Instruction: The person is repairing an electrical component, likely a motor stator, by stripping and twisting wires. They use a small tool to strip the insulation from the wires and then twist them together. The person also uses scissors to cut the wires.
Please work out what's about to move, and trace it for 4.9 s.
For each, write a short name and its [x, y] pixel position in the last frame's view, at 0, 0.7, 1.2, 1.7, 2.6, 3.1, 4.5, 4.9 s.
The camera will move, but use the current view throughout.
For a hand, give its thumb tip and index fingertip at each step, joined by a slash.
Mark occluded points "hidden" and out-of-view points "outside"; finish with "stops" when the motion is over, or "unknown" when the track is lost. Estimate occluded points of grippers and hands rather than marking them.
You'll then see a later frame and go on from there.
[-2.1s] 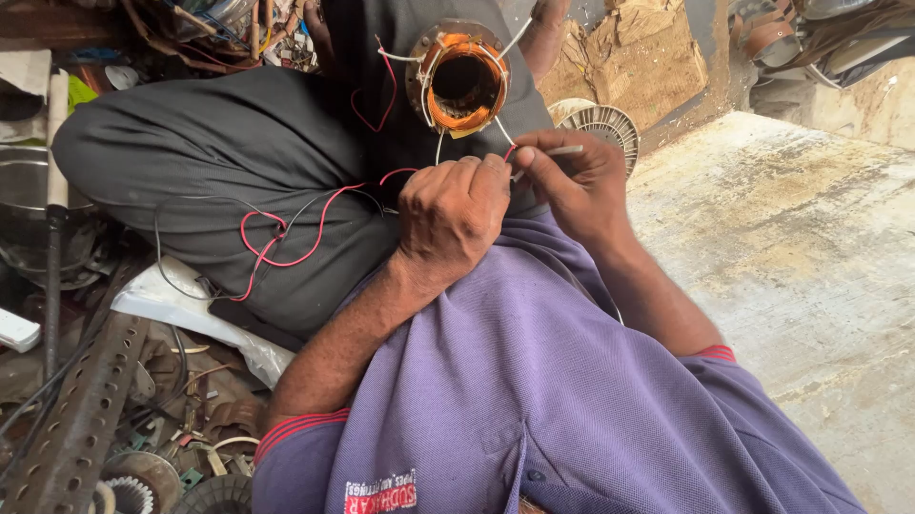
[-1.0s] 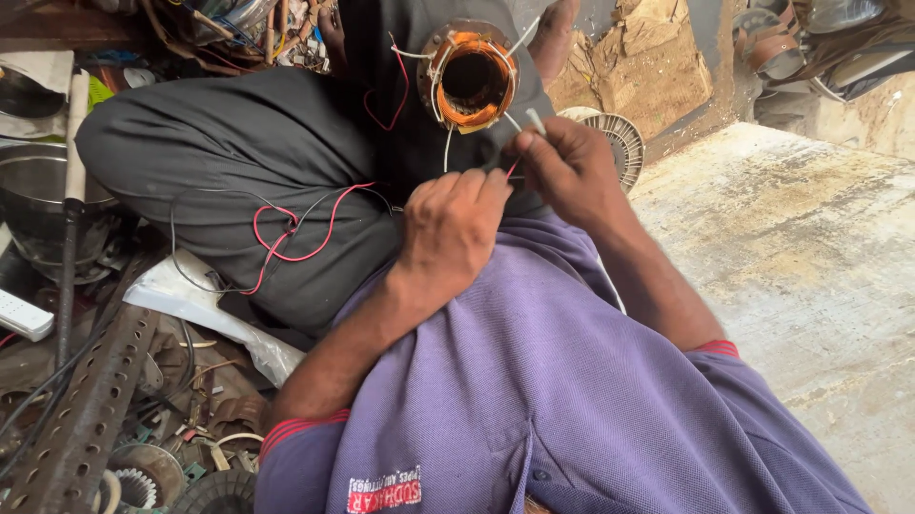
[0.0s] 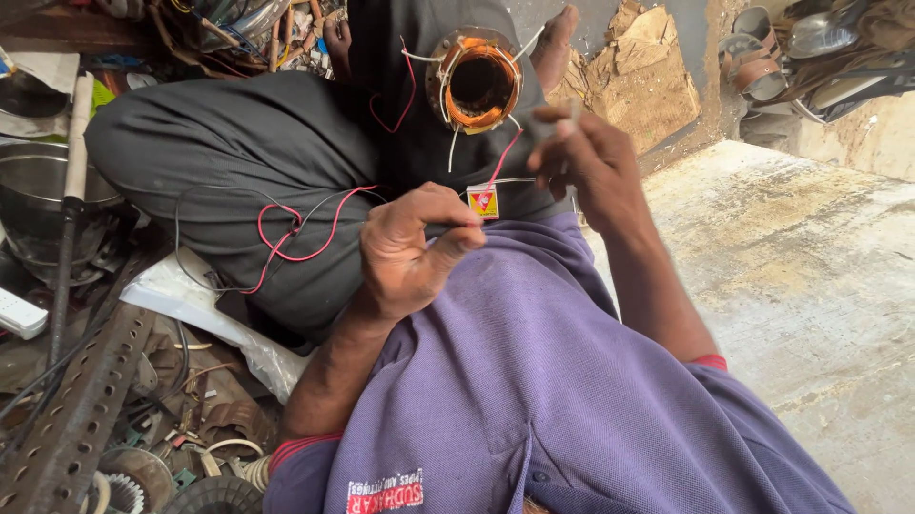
white insulating sleeve: [575, 113] [613, 173] [638, 172] [628, 144] [631, 142] [632, 152] [638, 144] [657, 146]
red lead wire: [495, 177] [528, 161] [534, 139] [580, 166] [576, 161] [575, 161] [567, 160] [600, 153]
left hand: [488, 237]/[472, 219] [574, 179]/[561, 166] [578, 177]/[579, 159] [570, 171]/[574, 162] [575, 169]/[574, 156] [572, 163]/[571, 154] [583, 164]/[580, 140] [598, 171]/[595, 138]
right hand: [568, 123]/[540, 117] [574, 186]/[573, 159] [582, 172]/[592, 158] [612, 152]/[590, 148] [625, 148]/[604, 144] [611, 158]/[591, 152] [618, 151]/[604, 139] [632, 152]/[622, 141]

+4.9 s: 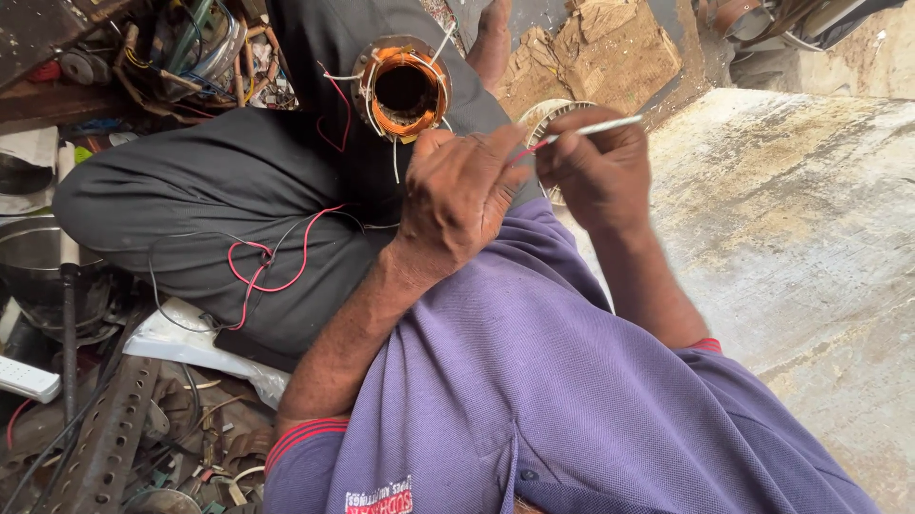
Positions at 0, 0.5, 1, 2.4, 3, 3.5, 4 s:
white insulating sleeve: [592, 128] [596, 140] [565, 167] hidden hidden [552, 171] [523, 134]
red lead wire: [533, 147] [533, 148] [505, 158] [523, 219] [563, 208] [588, 201] [570, 201]
left hand: [530, 167]/[521, 135] [529, 160]/[519, 149] [505, 176]/[505, 137] [523, 276]/[524, 258] [469, 127]/[470, 119] [470, 117]/[463, 116] [464, 123]/[461, 118]
right hand: [568, 140]/[558, 130] [555, 151]/[552, 139] [515, 166]/[525, 148] [490, 151]/[480, 138] [507, 135]/[495, 138] [504, 129]/[499, 134] [486, 136]/[490, 122]

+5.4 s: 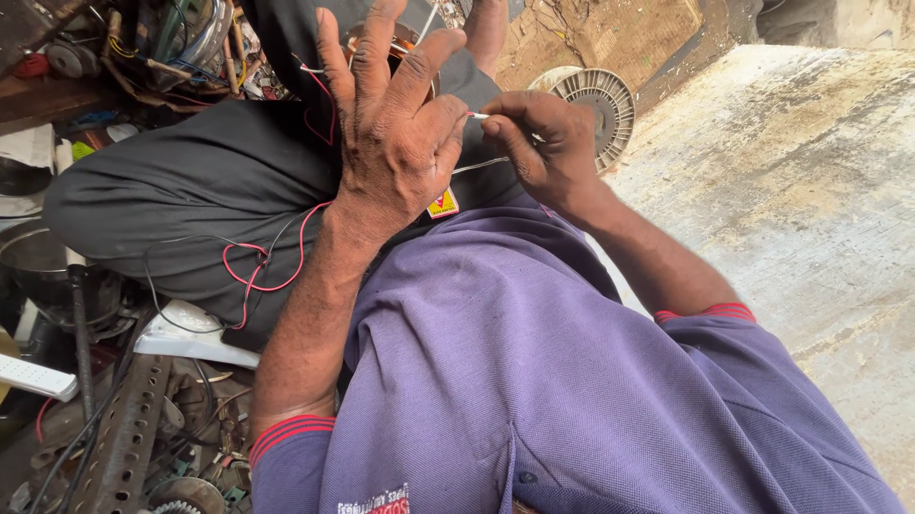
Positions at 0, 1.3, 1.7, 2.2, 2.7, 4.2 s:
motor stator with copper windings: [389, 69] [389, 69] [389, 69] [389, 69] [389, 69] [380, 129]
white insulating sleeve: [482, 117] [506, 122] [503, 128] [449, 133] stops
red lead wire: [545, 208] [554, 144] [542, 139] [485, 140] [485, 140] hidden
red lead wire: [332, 126] [332, 126] [332, 126] [332, 126] [350, 91] [337, 111]
left hand: [451, 119]/[449, 122] [502, 136]/[511, 112] [495, 115]/[497, 113] [208, 154]/[190, 134] [341, 114]/[327, 109] [296, 125]/[288, 129]
right hand: [490, 121]/[489, 111] [547, 154]/[535, 159] [556, 145]/[539, 161] [518, 143]/[529, 93] [479, 160]/[480, 136] [361, 139]/[315, 80]

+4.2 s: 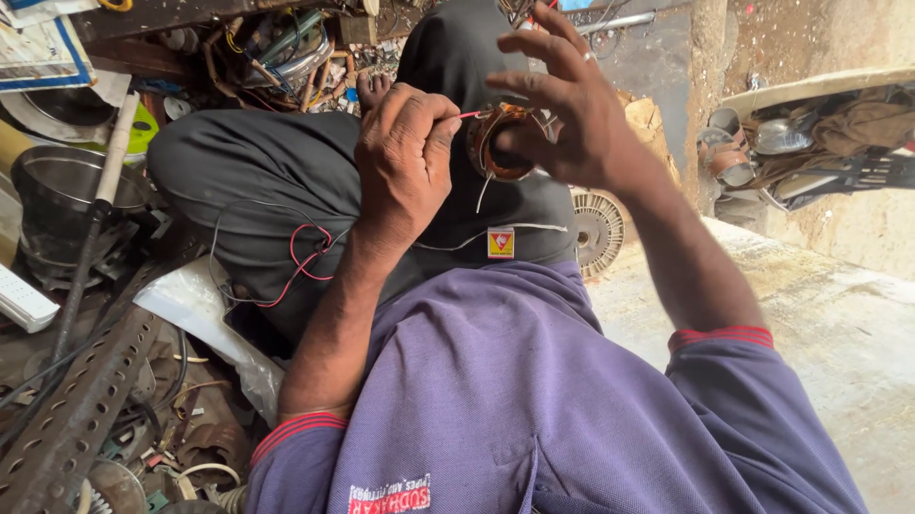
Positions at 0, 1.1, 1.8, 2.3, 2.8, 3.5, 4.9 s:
red lead wire: [460, 117] [407, 134] [368, 148] [362, 134] [379, 140] [402, 149] [513, 113]
left hand: [458, 110]/[450, 111] [357, 136]/[347, 132] [265, 153]/[270, 169] [230, 142]/[245, 148] [243, 137]/[276, 141] [317, 136]/[328, 125] [518, 129]/[521, 100]
right hand: [497, 142]/[488, 84] [466, 134]/[467, 121] [462, 128]/[453, 118] [463, 131]/[459, 123] [466, 144]/[460, 133] outside [545, 108]/[542, 92]

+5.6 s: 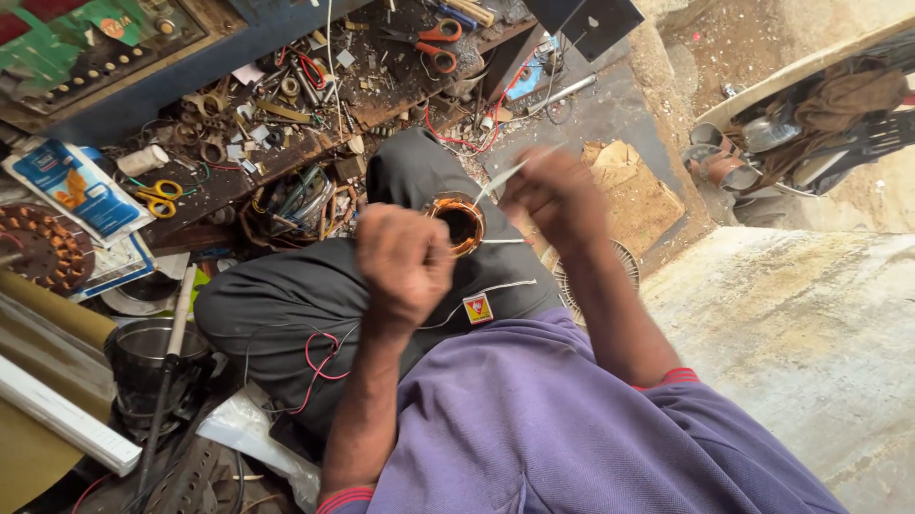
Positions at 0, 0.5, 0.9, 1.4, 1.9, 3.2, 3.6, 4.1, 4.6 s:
white insulating sleeve: [515, 170] [500, 181] [511, 191] [484, 194] [513, 199] [522, 193] stops
left hand: [441, 220]/[435, 222] [470, 207]/[465, 195] [465, 211]/[458, 199] [452, 211]/[442, 216] [479, 224]/[467, 225] [471, 216]/[470, 200] [473, 215]/[471, 206] [468, 204]/[466, 199] [470, 203]/[464, 196]
right hand: [537, 169]/[523, 167] [502, 187]/[492, 184] [485, 210]/[478, 194] [568, 157]/[563, 158] [502, 206]/[498, 202] [493, 213]/[490, 198] [497, 207]/[494, 195] [492, 211]/[486, 197] [497, 204]/[491, 190]

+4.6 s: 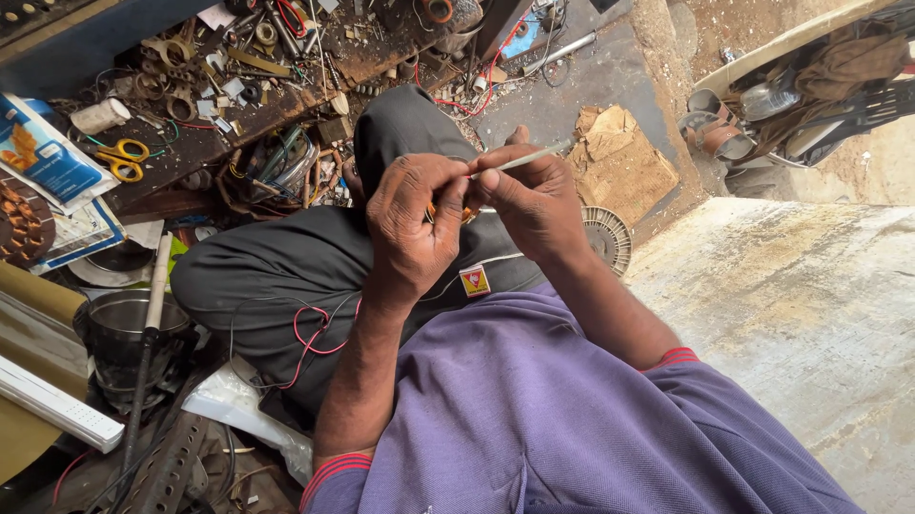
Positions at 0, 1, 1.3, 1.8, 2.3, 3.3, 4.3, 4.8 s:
white insulating sleeve: [523, 160] [515, 161] [520, 158] [523, 158] [528, 151] [527, 149] [519, 152] [491, 160]
red lead wire: [470, 176] [465, 174] [466, 172] [466, 171] [461, 171] [466, 172] [456, 172] [536, 150]
left hand: [466, 178]/[460, 170] [459, 174]/[450, 166] [465, 179]/[456, 169] [463, 177]/[454, 169] [463, 177]/[452, 159] [456, 176]/[452, 173] [449, 177]/[442, 173] [444, 178]/[433, 178]
right hand: [495, 178]/[488, 163] [489, 174]/[486, 163] [487, 172]/[487, 161] [487, 174]/[492, 160] [498, 167]/[495, 157] [482, 166]/[484, 164] [474, 170]/[479, 164] [446, 183]/[451, 175]

